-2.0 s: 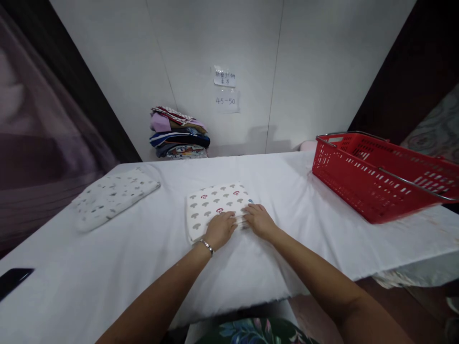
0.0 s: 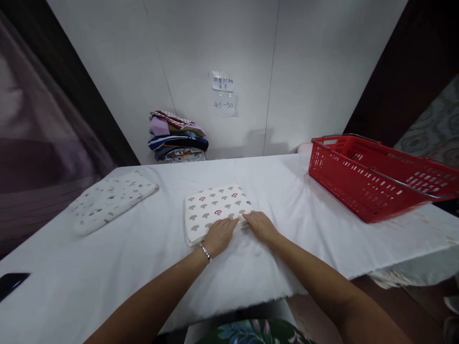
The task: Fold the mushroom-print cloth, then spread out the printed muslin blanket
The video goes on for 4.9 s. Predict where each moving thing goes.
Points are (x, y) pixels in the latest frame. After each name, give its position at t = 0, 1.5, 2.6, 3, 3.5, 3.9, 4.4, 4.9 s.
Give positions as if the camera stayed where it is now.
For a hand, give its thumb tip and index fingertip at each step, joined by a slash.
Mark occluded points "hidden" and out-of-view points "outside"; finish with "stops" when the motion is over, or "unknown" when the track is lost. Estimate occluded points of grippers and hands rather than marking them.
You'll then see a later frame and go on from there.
mushroom-print cloth: (217, 211) (216, 212) (218, 212) (218, 211) (242, 209) stops
left hand: (230, 230)/(239, 223) (208, 219)/(204, 209) (208, 219)/(204, 209) (208, 218)/(204, 208) (230, 230)/(229, 219) (207, 215)/(208, 210) (216, 208)/(213, 213) (225, 232)/(222, 236)
right hand: (248, 223)/(243, 219) (229, 209)/(231, 199) (233, 202)/(233, 194) (242, 206)/(246, 200) (266, 200)/(267, 198) (236, 209)/(236, 199) (229, 220)/(229, 209) (233, 243)/(227, 233)

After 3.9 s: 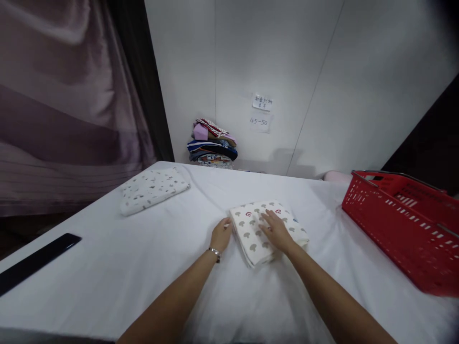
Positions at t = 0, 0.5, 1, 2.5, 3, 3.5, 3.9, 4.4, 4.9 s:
left hand: (232, 224)/(232, 219) (241, 220)/(238, 224) (248, 249)/(244, 252) (247, 241)/(245, 244) (249, 233)/(245, 237) (246, 224)/(240, 225) unknown
right hand: (262, 226)/(262, 216) (253, 236)/(253, 224) (256, 263)/(252, 250) (260, 265)/(253, 258) stops

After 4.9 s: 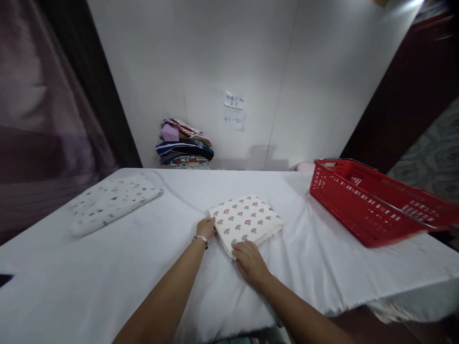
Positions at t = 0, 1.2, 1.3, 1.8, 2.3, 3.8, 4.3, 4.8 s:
left hand: (214, 218)/(215, 224) (238, 233)/(238, 225) (238, 233)/(238, 225) (238, 234)/(238, 225) (237, 234)/(237, 225) (248, 242)/(251, 237) (249, 242)/(250, 239) (255, 237)/(256, 233)
right hand: (238, 260)/(230, 255) (283, 226)/(281, 219) stops

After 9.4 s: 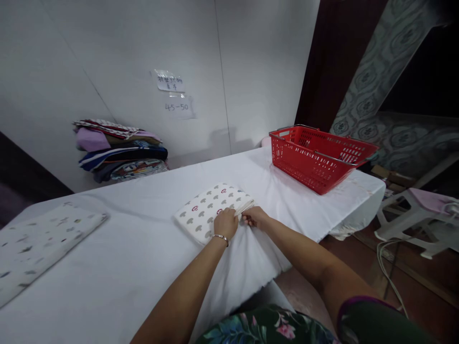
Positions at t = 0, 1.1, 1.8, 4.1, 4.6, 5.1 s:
mushroom-print cloth: (214, 209) (213, 210) (213, 209) (217, 218) (212, 209) (200, 199)
left hand: (235, 216)/(235, 215) (237, 217)/(235, 216) (238, 218)/(236, 217) (187, 212)/(183, 217) (183, 205)/(186, 204) (175, 235)/(178, 221)

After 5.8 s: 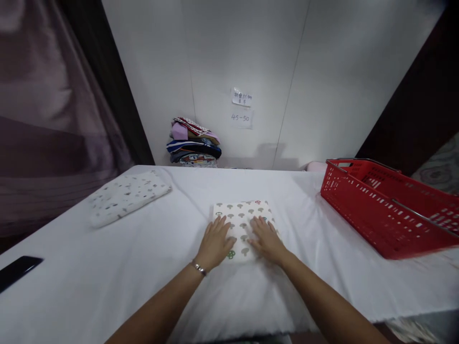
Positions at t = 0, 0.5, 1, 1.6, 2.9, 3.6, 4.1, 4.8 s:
left hand: (233, 241)/(231, 227) (238, 216)/(231, 206) (234, 217)/(224, 207) (233, 216)/(223, 207) (218, 241)/(208, 235) (217, 234)/(213, 240) (233, 236)/(226, 223) (233, 235)/(227, 223)
right hand: (250, 241)/(249, 225) (249, 214)/(253, 203) (251, 212)/(256, 203) (245, 216)/(250, 205) (244, 237)/(247, 225) (244, 244)/(244, 232) (248, 226)/(249, 214) (245, 211)/(249, 202)

